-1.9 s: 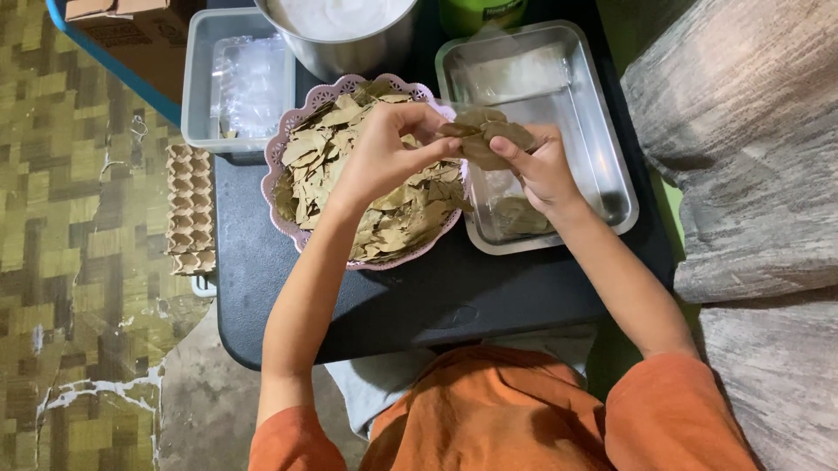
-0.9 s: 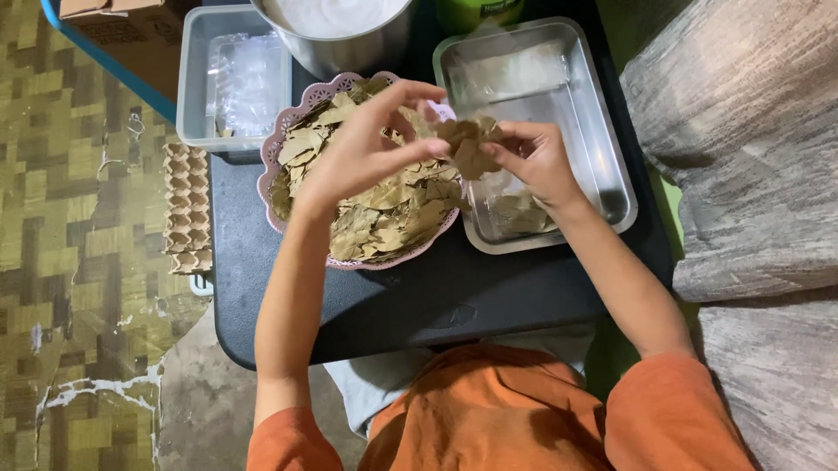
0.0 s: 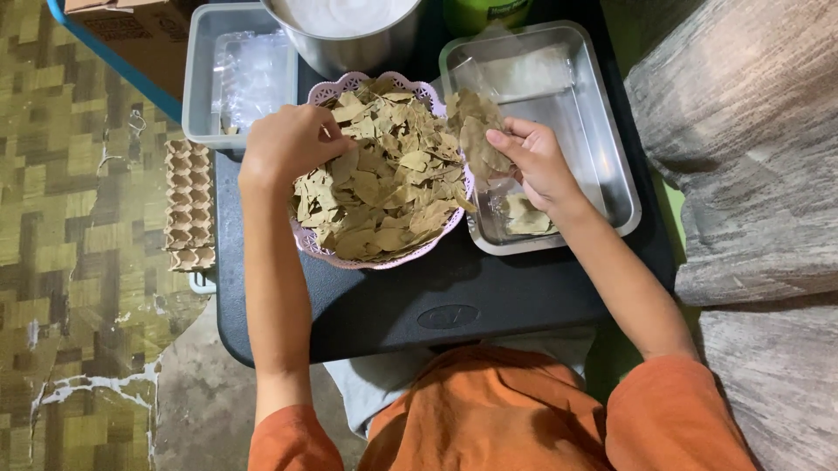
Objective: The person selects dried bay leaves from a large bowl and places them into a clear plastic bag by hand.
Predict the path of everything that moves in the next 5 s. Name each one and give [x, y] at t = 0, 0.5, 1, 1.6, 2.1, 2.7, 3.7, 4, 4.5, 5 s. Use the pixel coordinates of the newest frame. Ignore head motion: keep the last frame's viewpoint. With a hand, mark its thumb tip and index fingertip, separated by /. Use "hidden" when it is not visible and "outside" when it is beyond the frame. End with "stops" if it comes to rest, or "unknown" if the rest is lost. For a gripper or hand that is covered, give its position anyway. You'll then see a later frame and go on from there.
clear plastic bag filled with bay leaves: [478, 135] [476, 135] [471, 143] [460, 165] [462, 166] [462, 165] [463, 163] [463, 166] [457, 170] [456, 173]
dried bay leaf: hidden hidden [365, 109] [410, 104] [423, 106] [425, 113] [445, 135] [445, 143] [436, 147] hidden
left hand: [351, 149]/[335, 148] [346, 137]/[347, 138] [355, 91]/[356, 59] [399, 83]/[385, 66] [409, 87]/[390, 83] [413, 90]/[401, 95] [426, 120]/[422, 116] [430, 121]/[428, 125] [415, 143]/[430, 133] [418, 151]/[414, 144]
right hand: [485, 128]/[489, 133] [486, 126]/[489, 130] [483, 142]/[474, 134] [468, 166]/[480, 174] [468, 166]/[471, 171] [469, 164]/[467, 164] [469, 165]/[467, 162] [469, 167]/[466, 163] [468, 175]/[462, 167] [466, 177]/[464, 174]

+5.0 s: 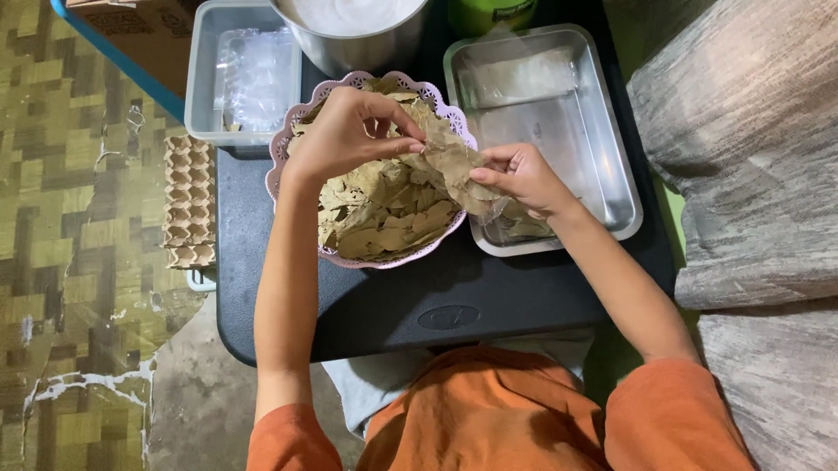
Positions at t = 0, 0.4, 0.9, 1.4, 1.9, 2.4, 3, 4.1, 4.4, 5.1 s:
clear plastic bag filled with bay leaves: [462, 173] [475, 171] [472, 172] [498, 147] hidden [795, 188] [641, 202] [649, 177] [654, 173] [666, 158]
clear plastic bag filled with bay leaves: [526, 222] [526, 222] [526, 222] [526, 222] [526, 222] [526, 222] hidden [531, 207] [555, 205] [575, 196]
left hand: [425, 150]/[422, 142] [429, 137]/[419, 132] [441, 147]/[428, 138] [454, 133]/[445, 87] [476, 135]/[465, 132] [518, 160]/[515, 155] [545, 210]/[556, 172] [557, 164]/[551, 175] [558, 181]/[542, 188] [552, 196]/[543, 202]
right hand: [472, 177]/[469, 174] [472, 176]/[467, 173] [471, 175]/[469, 174] [490, 148]/[491, 140] [558, 134]/[535, 86] [738, 88]/[745, 49] [714, 94]/[720, 60] [774, 59]/[761, 43] [726, 66]/[711, 47] [716, 67]/[696, 51]

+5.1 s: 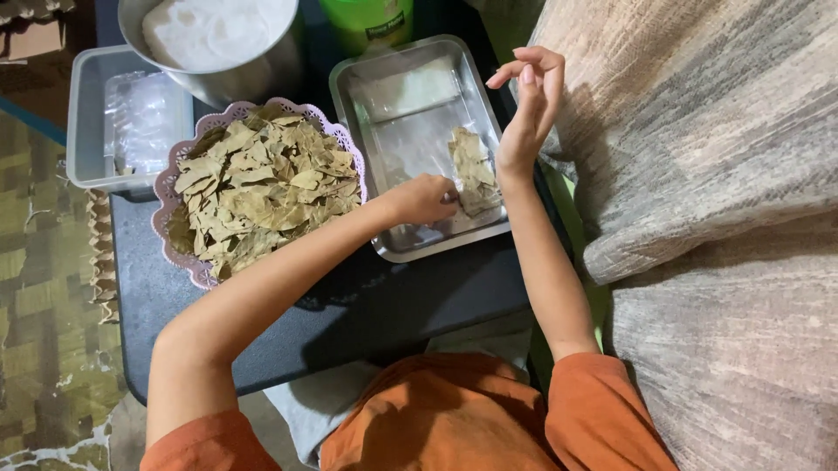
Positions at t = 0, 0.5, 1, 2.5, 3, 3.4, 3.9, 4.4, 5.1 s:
clear plastic bag filled with bay leaves: [473, 167] [473, 167] [476, 171] [472, 186] stops
small clear plastic bag: hidden hidden hidden hidden [385, 48] [391, 69] [335, 129] [318, 143] [323, 154]
left hand: [452, 206]/[447, 212] [465, 179]/[437, 179] [472, 186]/[440, 179] [371, 44]/[373, 51] [357, 25]/[356, 40] [359, 47]/[363, 49] [285, 123]/[285, 124] [277, 132]/[284, 131] [294, 145]/[274, 151]
right hand: [530, 75]/[515, 61] [525, 75]/[511, 62] [522, 75]/[509, 62] [433, 111]/[429, 109] [432, 116]/[429, 118] [445, 100]/[465, 62] [388, 147]/[384, 151] [383, 159]/[381, 124] [372, 173]/[366, 167]

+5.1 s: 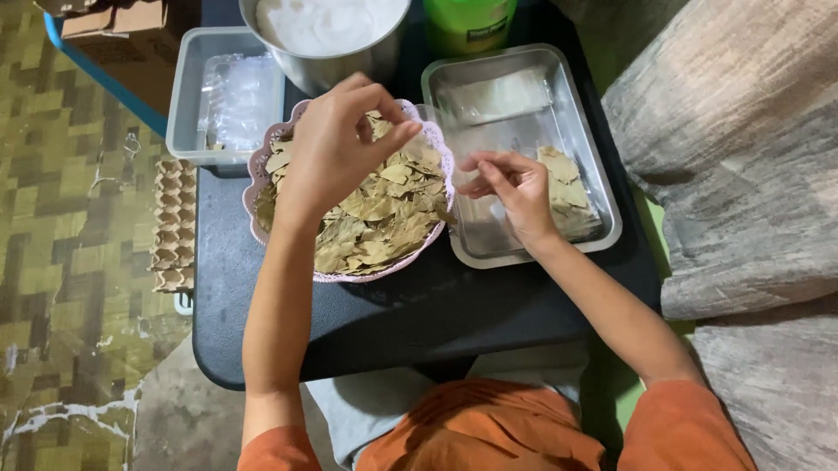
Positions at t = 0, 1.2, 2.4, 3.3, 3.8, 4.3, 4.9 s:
small clear plastic bag: [439, 141] [450, 151] [468, 162] [466, 192] [469, 189] [464, 188] [454, 194]
left hand: [422, 126]/[400, 131] [434, 144]/[416, 143] [467, 163]/[450, 150] [471, 180]/[469, 197] [454, 190]/[460, 179] [328, 105]/[331, 104] [335, 124]/[333, 111]
right hand: [478, 167]/[470, 160] [502, 176]/[497, 108] [480, 169]/[475, 152] [438, 209]/[471, 137] [447, 202]/[455, 162] [450, 203]/[458, 163] [441, 212]/[446, 175]

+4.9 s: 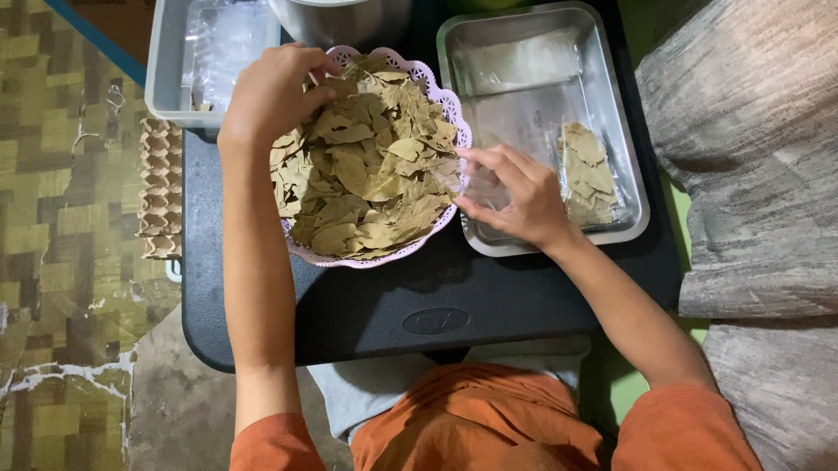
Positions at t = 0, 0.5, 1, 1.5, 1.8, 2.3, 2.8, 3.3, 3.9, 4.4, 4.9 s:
small clear plastic bag: [471, 177] [468, 174] [469, 173] [467, 174] [469, 173] [485, 168] [486, 167] [489, 164] [494, 161] stops
dried bay leaf: hidden hidden [394, 121] [383, 129] [379, 108] [417, 95] [431, 145] [421, 137] [466, 159] [476, 150] [475, 163]
left hand: [338, 90]/[336, 74] [368, 106]/[371, 95] [386, 125]/[381, 116] [371, 142]/[373, 138] [376, 122]/[379, 116] [387, 84]/[405, 89] [412, 121]/[431, 116] [398, 114]/[416, 109] [479, 151]/[474, 135] [490, 138]/[445, 129] [487, 174]/[459, 159]
right hand: [455, 196]/[464, 155] [456, 192]/[465, 151] [458, 191]/[469, 149] [459, 192]/[469, 149] [459, 190]/[469, 148] [461, 206]/[477, 140] [462, 202]/[476, 139] [468, 187]/[480, 135] [472, 175]/[487, 134] [482, 169]/[498, 130] [478, 170]/[498, 130]

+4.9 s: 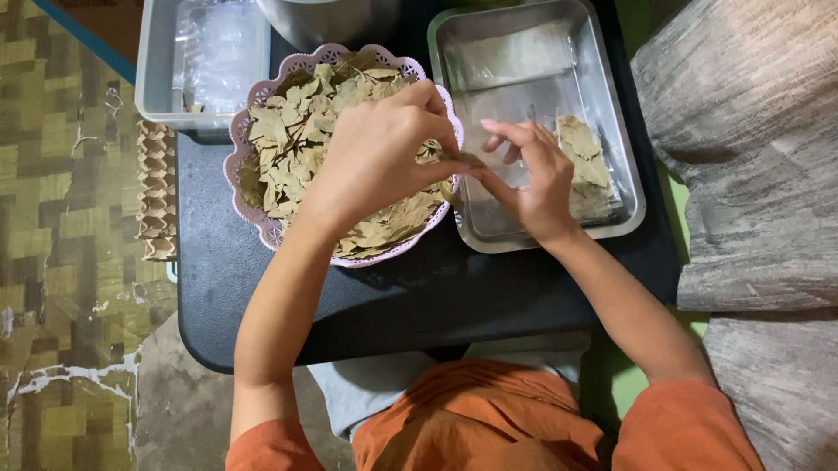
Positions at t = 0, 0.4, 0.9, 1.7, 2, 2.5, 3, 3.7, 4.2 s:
small clear plastic bag: [484, 154] [486, 145] [497, 137] [489, 124] [488, 125] [489, 128] [497, 135] [504, 155] [503, 165]
dried bay leaf: [463, 160] [464, 128] [467, 122] [457, 126] [449, 122] [456, 121] [487, 130] [501, 155] [503, 168]
left hand: [476, 171]/[447, 156] [461, 135]/[442, 125] [457, 132]/[446, 125] [430, 119]/[442, 104] [438, 124]/[448, 100] [430, 113]/[448, 89] [473, 135]/[472, 100] [484, 153]/[494, 144] [490, 171]/[509, 151]
right hand: [468, 166]/[486, 125] [519, 153]/[567, 67] [555, 138]/[506, 113] [513, 138]/[497, 124] [511, 139]/[497, 123] [514, 137]/[505, 116] [523, 131]/[515, 112] [526, 135]/[506, 124] [525, 135]/[491, 129]

